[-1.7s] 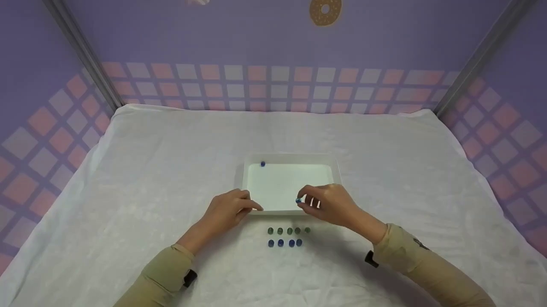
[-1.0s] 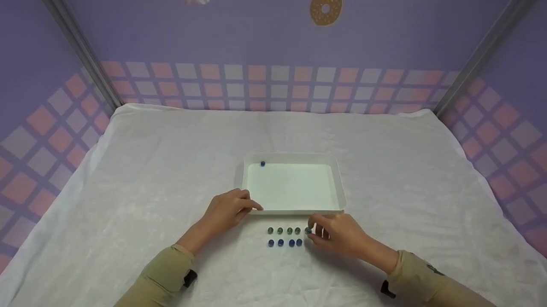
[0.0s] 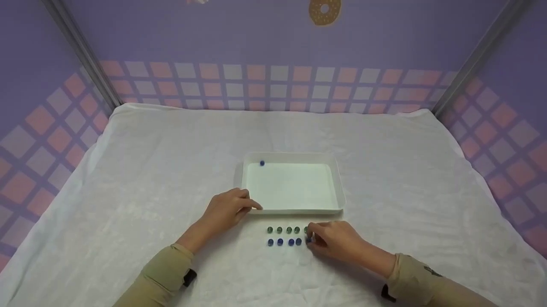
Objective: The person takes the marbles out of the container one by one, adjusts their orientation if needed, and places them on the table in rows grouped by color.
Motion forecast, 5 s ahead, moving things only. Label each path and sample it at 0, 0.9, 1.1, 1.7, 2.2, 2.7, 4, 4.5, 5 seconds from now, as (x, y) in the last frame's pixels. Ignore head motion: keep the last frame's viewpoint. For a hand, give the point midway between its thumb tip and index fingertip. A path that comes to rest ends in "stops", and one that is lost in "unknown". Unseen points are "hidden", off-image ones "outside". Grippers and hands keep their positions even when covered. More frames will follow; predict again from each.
right hand: (307, 237) (305, 237) (305, 236) (305, 237) (304, 238) (302, 238) (300, 227) (304, 199) (297, 177)

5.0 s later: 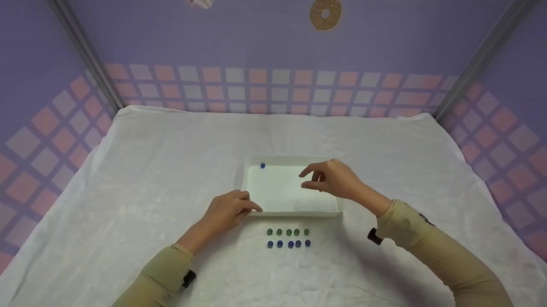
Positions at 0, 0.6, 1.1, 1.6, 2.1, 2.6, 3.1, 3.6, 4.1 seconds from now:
right hand: (298, 179) (288, 165) (281, 151) (270, 145) (265, 151) (261, 159) (263, 162) stops

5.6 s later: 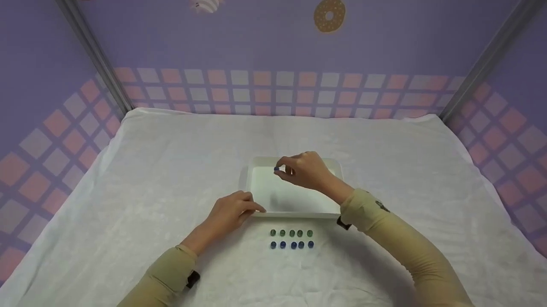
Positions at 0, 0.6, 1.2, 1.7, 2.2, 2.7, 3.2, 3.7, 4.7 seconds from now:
blue glass marble: (276, 169) (299, 193) (309, 214) (315, 224) (317, 234) (319, 241) stops
right hand: (273, 167) (295, 192) (306, 214) (311, 224) (314, 233) (316, 239) stops

